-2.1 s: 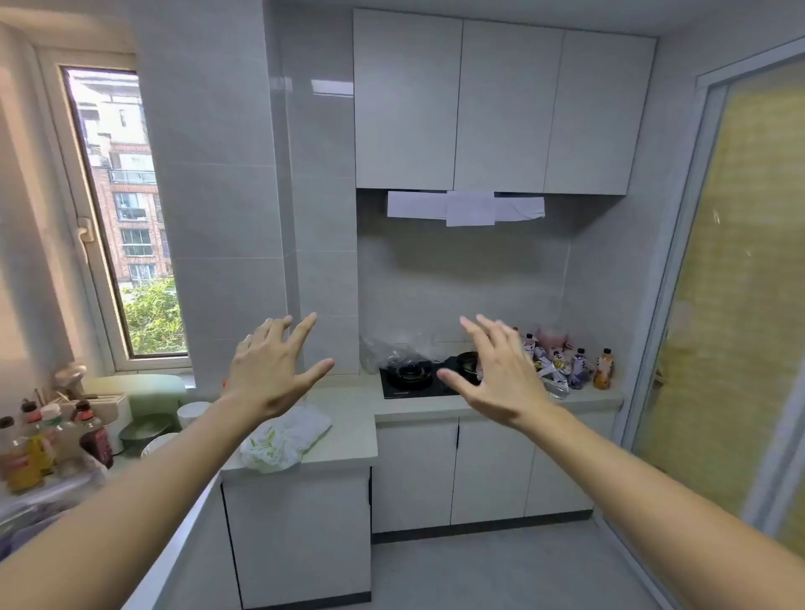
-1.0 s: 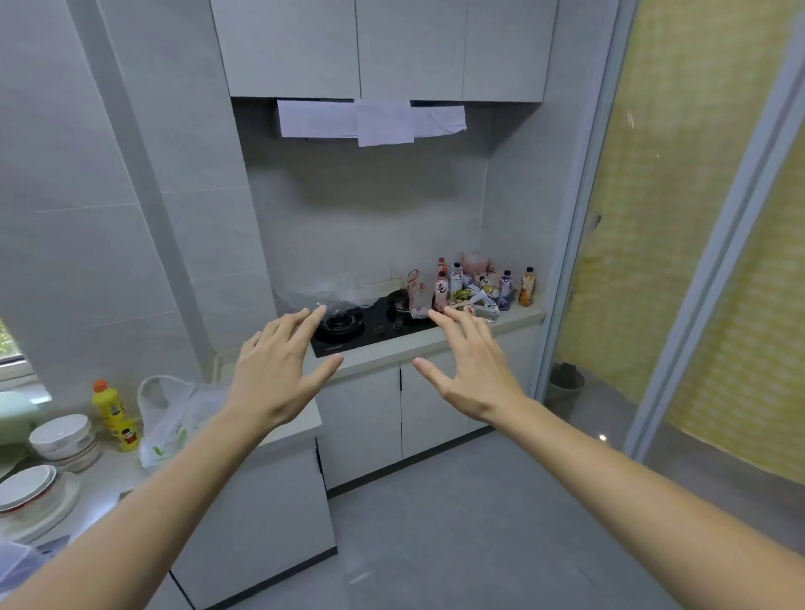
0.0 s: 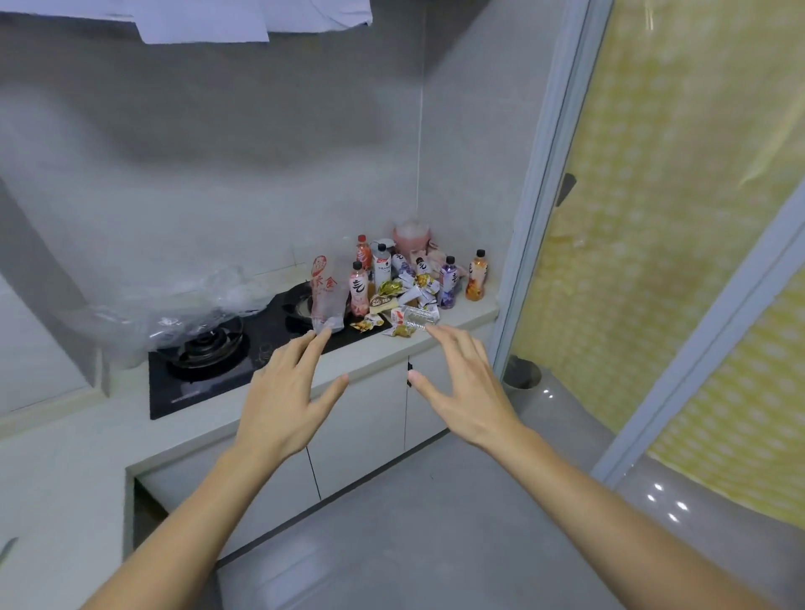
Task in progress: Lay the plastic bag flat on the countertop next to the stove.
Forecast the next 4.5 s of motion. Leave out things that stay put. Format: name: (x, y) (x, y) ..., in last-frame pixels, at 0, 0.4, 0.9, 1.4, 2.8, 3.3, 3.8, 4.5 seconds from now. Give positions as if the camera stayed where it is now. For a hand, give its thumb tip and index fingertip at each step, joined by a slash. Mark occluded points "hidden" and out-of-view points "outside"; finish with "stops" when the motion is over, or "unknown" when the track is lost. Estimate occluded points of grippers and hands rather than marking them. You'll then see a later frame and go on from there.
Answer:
translucent plastic bag with red print: (327, 296) (327, 296) (327, 296) (327, 296) (324, 312) (329, 315) (323, 313) (316, 329)
left hand: (345, 372)/(328, 324) (375, 298)/(361, 273) (384, 263)/(371, 248) (376, 247)/(358, 242) (325, 257)/(324, 250) (328, 255)/(326, 267) (307, 263)/(291, 267) (273, 278)/(266, 278)
right hand: (412, 369)/(428, 321) (425, 305)/(439, 278) (425, 264)/(429, 246) (409, 250)/(406, 236) (355, 252)/(351, 253) (358, 252)/(352, 252) (349, 246)/(356, 244) (340, 249)/(337, 258)

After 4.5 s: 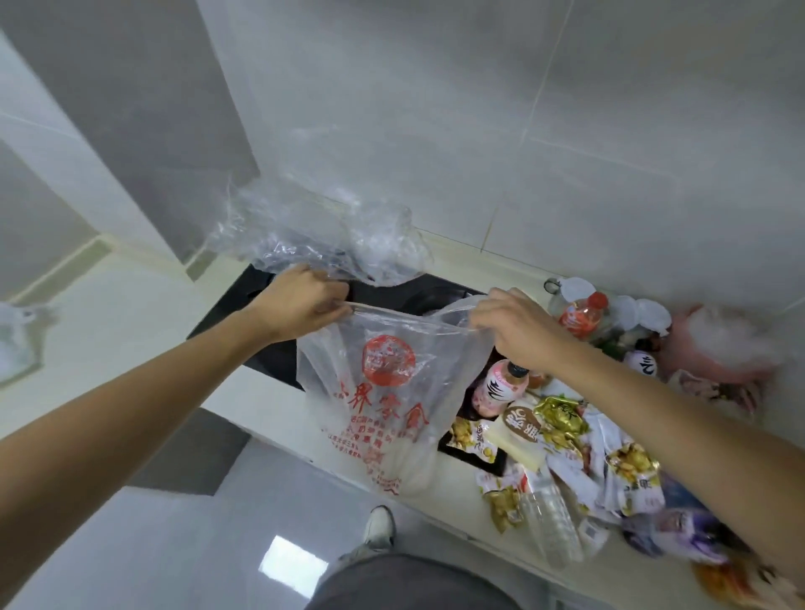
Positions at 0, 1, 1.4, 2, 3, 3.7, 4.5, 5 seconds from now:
translucent plastic bag with red print: (390, 390) (128, 492) (17, 395) (55, 328) (87, 323) (100, 317) (119, 316) (118, 336)
left hand: (347, 309)/(326, 309) outside outside outside (17, 326)/(4, 260) (8, 325)/(29, 269) (25, 316)/(52, 284) (12, 373)/(66, 326)
right hand: (508, 325)/(485, 339) (167, 401)/(225, 401) (56, 360)/(95, 357) (112, 328)/(122, 329) (107, 324)/(94, 310) (109, 353)/(124, 310) (165, 331)/(158, 320) (141, 357)/(133, 317)

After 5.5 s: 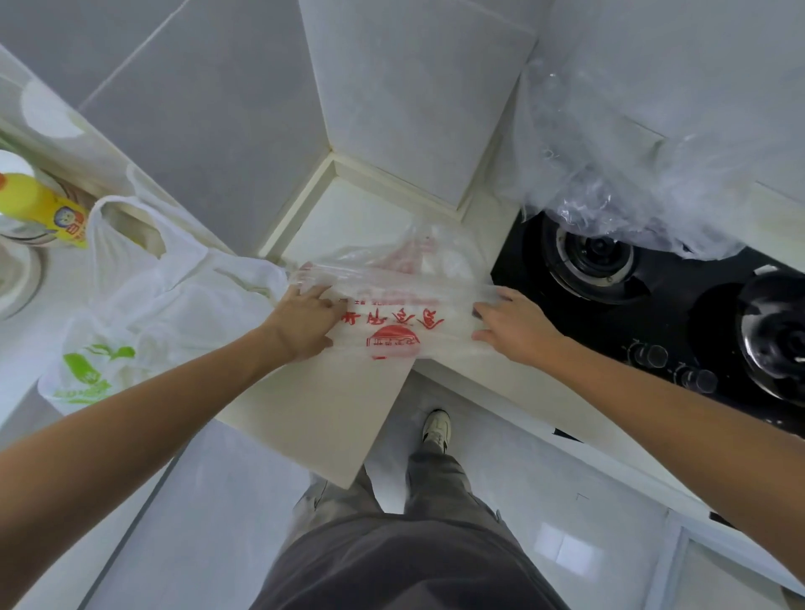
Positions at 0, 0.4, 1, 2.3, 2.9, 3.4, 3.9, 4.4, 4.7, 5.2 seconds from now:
left hand: (330, 342)/(339, 304) (357, 313)/(349, 289) (351, 339)/(348, 288) (353, 343)/(348, 288) (345, 306)/(335, 300) (320, 301)/(332, 285) (348, 331)/(333, 294) (354, 337)/(337, 275) (354, 335)/(342, 270) (351, 340)/(340, 277)
right hand: (470, 335)/(480, 315) (472, 345)/(479, 322) (468, 347)/(462, 305) (464, 341)/(466, 307) (467, 320)/(478, 315) (473, 313)/(468, 294) (468, 332)/(465, 297) (466, 339)/(481, 306) (464, 341)/(475, 296) (459, 335)/(461, 279)

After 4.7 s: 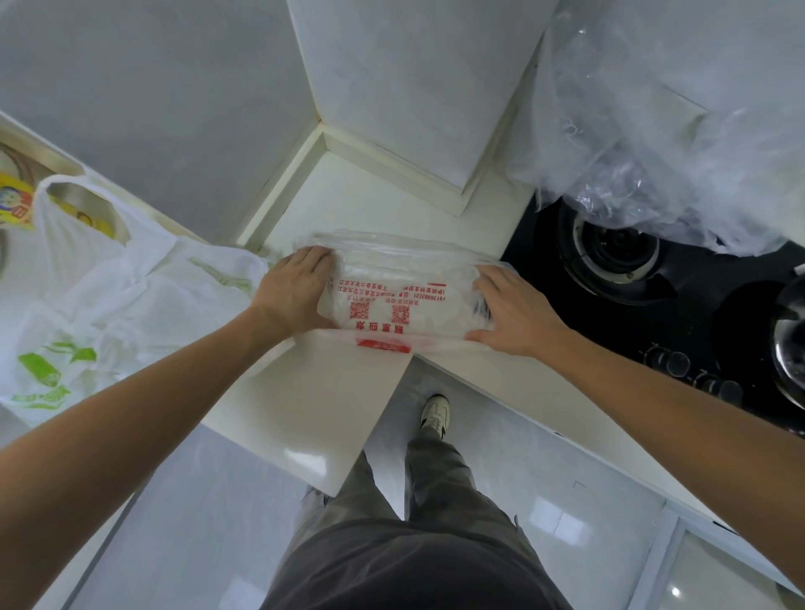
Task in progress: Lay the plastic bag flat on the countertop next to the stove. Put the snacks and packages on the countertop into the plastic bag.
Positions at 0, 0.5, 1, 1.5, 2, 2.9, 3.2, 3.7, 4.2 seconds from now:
translucent plastic bag with red print: (396, 292) (391, 294) (395, 294) (405, 292) (400, 294) (404, 275) stops
left hand: (344, 334)/(331, 261) (340, 340)/(329, 268) (353, 316)/(348, 265) (354, 340)/(342, 309) (355, 324)/(341, 284) (528, 531)/(525, 433) outside/(790, 585) outside outside
right hand: (465, 342)/(479, 292) (460, 336)/(464, 273) (457, 326)/(459, 282) (462, 334)/(471, 325) (457, 323)/(462, 289) (591, 529)/(650, 468) outside outside outside

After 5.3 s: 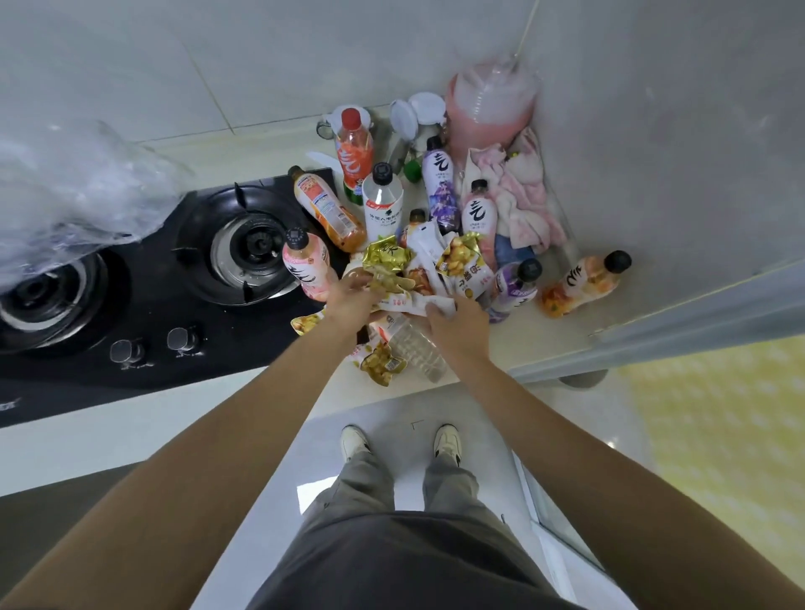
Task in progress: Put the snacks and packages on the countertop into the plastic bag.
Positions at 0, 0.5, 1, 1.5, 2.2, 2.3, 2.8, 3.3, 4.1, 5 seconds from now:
flat gold and white snack packet: (394, 294) (323, 355) (82, 569) outside outside outside outside outside stops
long white wrapper: (431, 304) (393, 339) (147, 493) outside outside outside outside outside stops
left hand: (383, 293)/(373, 283) (319, 378)/(310, 363) outside outside outside outside outside outside (202, 482)/(207, 429) (393, 275)/(390, 237)
right hand: (429, 307)/(434, 318) (409, 366)/(406, 355) (155, 531)/(160, 523) outside outside outside outside outside (290, 475)/(317, 431) (430, 284)/(454, 234)

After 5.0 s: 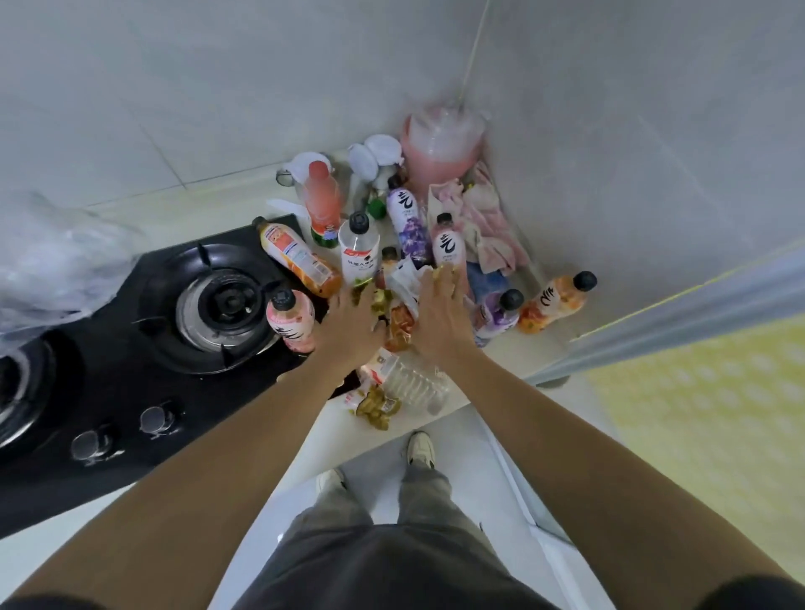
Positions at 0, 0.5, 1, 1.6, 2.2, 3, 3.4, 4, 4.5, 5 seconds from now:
crumpled gold foil wrapper: (375, 299) (376, 308) (345, 407) outside outside outside outside outside hidden hidden
crumpled white and yellow snack wrapper: (441, 287) (440, 282) (382, 356) outside outside outside outside outside hidden hidden
left hand: (380, 318)/(370, 280) (389, 323)/(373, 291) (361, 412)/(337, 397) outside outside outside outside outside (257, 489)/(244, 444) (308, 404)/(296, 375)
right hand: (416, 322)/(433, 271) (425, 330)/(423, 284) (382, 376)/(374, 330) outside outside outside outside outside (313, 479)/(329, 440) (344, 378)/(341, 324)

